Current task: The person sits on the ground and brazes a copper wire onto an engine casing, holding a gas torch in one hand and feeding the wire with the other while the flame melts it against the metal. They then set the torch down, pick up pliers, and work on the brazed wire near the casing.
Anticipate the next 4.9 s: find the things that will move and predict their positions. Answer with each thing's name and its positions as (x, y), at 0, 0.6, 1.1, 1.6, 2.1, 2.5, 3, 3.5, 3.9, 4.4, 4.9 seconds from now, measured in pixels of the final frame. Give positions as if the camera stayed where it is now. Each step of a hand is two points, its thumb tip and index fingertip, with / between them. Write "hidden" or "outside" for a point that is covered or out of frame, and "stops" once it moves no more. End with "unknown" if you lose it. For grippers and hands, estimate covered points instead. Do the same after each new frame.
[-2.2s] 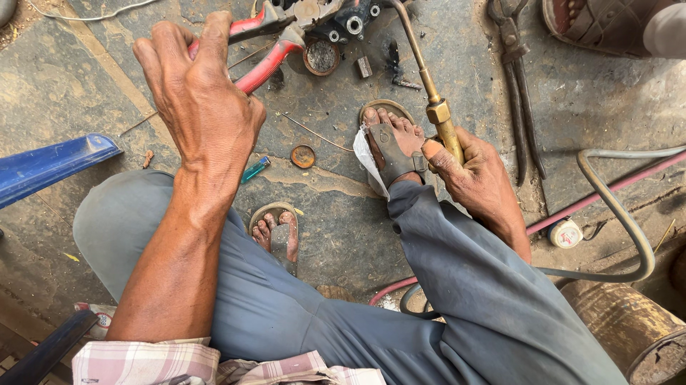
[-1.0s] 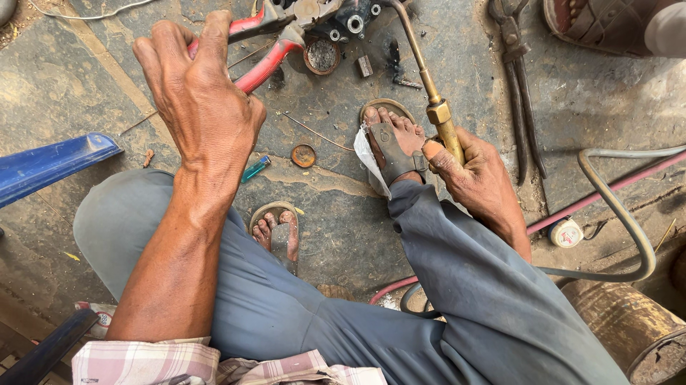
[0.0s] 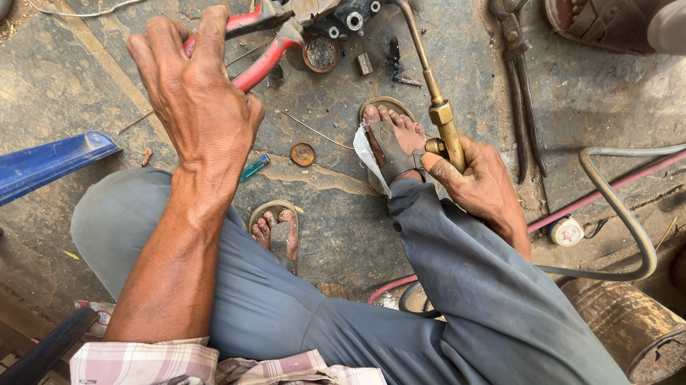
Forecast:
red-handled pliers: (264, 32) (263, 33) (265, 35) (265, 35) (264, 35) (264, 36) (270, 32) (266, 32) (263, 37) (259, 43) (252, 41)
left hand: (230, 87)/(224, 10) (229, 89)/(225, 7) (228, 88)/(226, 12) (229, 89)/(224, 13) (227, 90)/(227, 12) (226, 91)/(225, 18) (234, 87)/(230, 9) (231, 90)/(227, 16) (230, 96)/(222, 22) (224, 98)/(218, 31) (221, 94)/(212, 25)
right hand: (424, 160)/(434, 158) (423, 160)/(430, 156) (427, 148)/(432, 154) stops

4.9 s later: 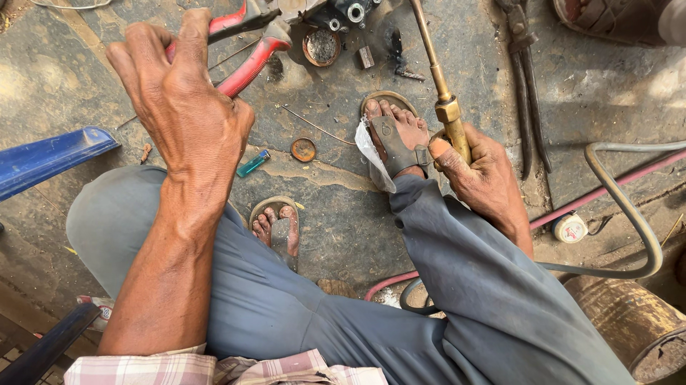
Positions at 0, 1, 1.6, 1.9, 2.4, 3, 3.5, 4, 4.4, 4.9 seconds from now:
red-handled pliers: (251, 34) (257, 31) (258, 31) (259, 30) (252, 34) (271, 22) stops
brass gas torch: (446, 105) (437, 103) (437, 104) (439, 103) (470, 106) (458, 106) (443, 103) stops
left hand: (220, 88)/(209, 18) (222, 91)/(216, 5) (224, 88)/(214, 1) (221, 89)/(211, 0) (209, 98)/(198, 2) (236, 87)/outside (238, 84)/outside stops
right hand: (433, 145)/(437, 149) (425, 144)/(435, 150) (425, 145)/(435, 149) (426, 145)/(437, 152) (448, 145)/(447, 144) (440, 144)/(445, 147) (430, 142)/(436, 148) stops

